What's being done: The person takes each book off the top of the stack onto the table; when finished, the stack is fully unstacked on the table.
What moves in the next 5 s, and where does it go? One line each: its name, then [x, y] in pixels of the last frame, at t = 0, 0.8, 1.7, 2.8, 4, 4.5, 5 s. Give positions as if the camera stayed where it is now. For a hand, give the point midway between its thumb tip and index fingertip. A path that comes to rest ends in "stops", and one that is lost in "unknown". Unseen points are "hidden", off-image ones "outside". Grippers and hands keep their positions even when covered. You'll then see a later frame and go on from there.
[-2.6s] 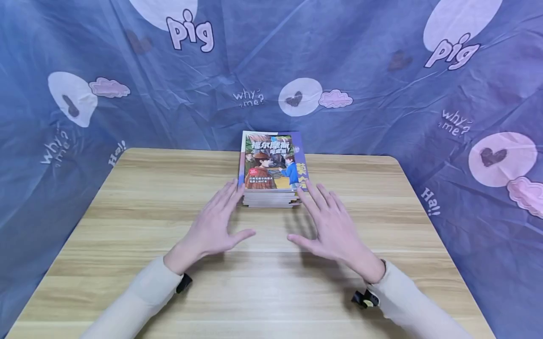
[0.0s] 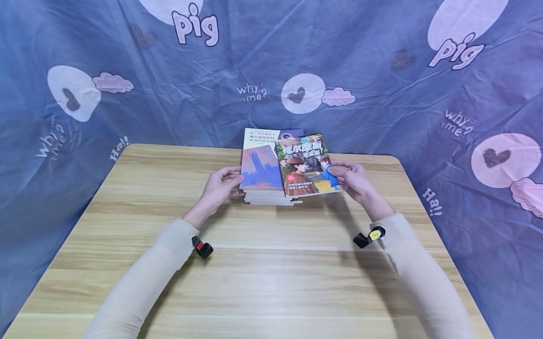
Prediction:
Sherlock Holmes book with green cover and boy in blue: [307, 166] [342, 168] [322, 176] stops
large purple art book: [266, 160] [266, 160] [266, 160] [277, 159] hidden hidden hidden
right hand: [336, 167] [368, 172] [349, 179] [312, 171] unknown

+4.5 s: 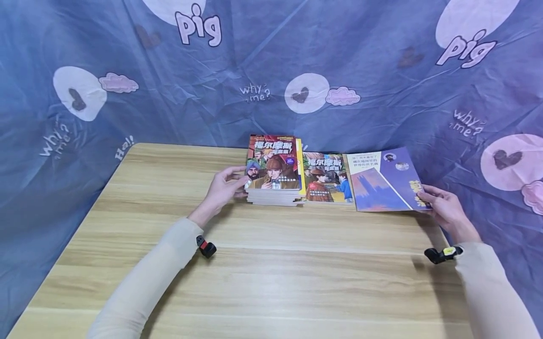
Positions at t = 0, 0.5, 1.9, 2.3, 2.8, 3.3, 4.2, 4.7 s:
Sherlock Holmes book with red cover: [272, 162] [272, 162] [272, 162] [275, 162] [281, 163] [322, 174] [411, 230] [417, 249]

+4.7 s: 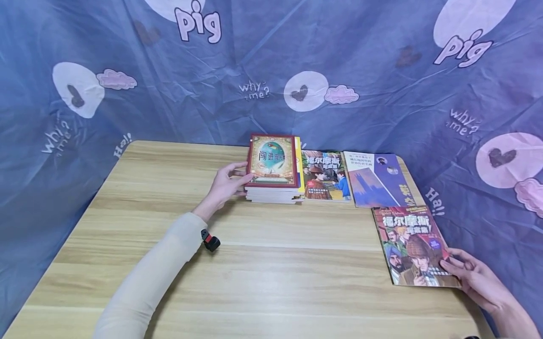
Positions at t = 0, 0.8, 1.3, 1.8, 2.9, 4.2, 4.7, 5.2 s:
maroon book with teal oval: [272, 160] [272, 160] [272, 160] [272, 160] [286, 166] hidden [355, 251] [355, 251]
right hand: [453, 261] [432, 242] [359, 197] [313, 170] [313, 172] unknown

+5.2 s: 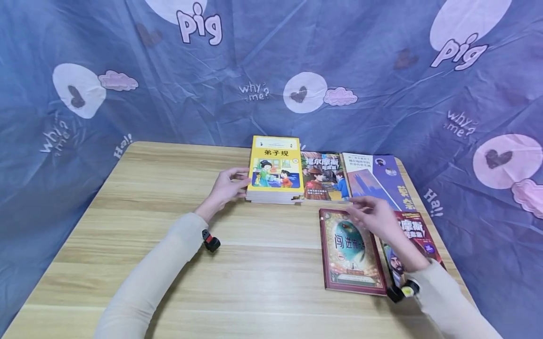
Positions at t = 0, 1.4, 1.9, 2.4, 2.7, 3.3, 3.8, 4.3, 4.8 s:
yellow Di Zi Gui book: [276, 164] [292, 181] [298, 227] [289, 252] stops
pink Journey to the West book: hidden [272, 165] [272, 165] [272, 165] [272, 165] [272, 165] [272, 165] [269, 168] [240, 157]
left hand: [254, 175] [254, 177] [254, 177] [254, 177] [254, 178] [254, 178] [258, 177] [250, 179] [219, 167]
right hand: [355, 205] [320, 179] [326, 223] [315, 247] [317, 244] [321, 240] [313, 186] [304, 175] [302, 176]

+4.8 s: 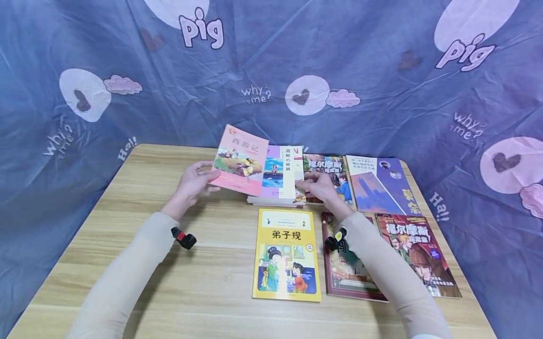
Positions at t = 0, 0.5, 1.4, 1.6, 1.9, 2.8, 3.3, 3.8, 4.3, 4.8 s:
pink Journey to the West book: [240, 160] [214, 166] [222, 172] stops
lilac book with whale picture: [276, 171] [276, 171] [276, 171] [276, 171] [272, 172] [268, 173] [230, 165] [181, 160] [179, 166] [180, 169]
left hand: [221, 169] [199, 174] [230, 168] [245, 172] [255, 179] [250, 185] [210, 176] [163, 170] [154, 173] [170, 167]

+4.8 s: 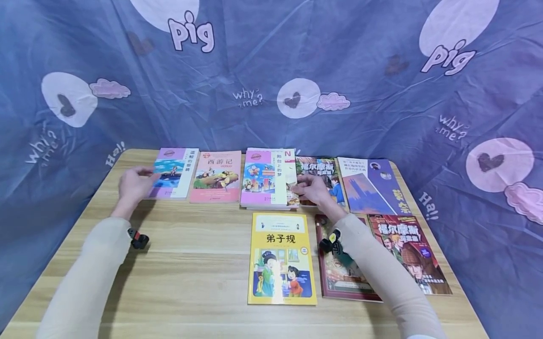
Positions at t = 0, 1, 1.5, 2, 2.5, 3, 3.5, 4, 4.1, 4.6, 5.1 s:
lilac book with balloons and balcony picture: [264, 177] [264, 177] [253, 179] [224, 202] [211, 239] [213, 254] stops
Aesop's Fables book with lion: [290, 174] [290, 174] [290, 174] [290, 174] [290, 174] [290, 174] [290, 174] [290, 174] [290, 174] [272, 176] [238, 171]
left hand: [161, 172] [251, 182] [240, 182] [209, 206] [192, 249] [195, 261] [223, 205] [242, 182] [245, 182] [248, 177] [211, 173]

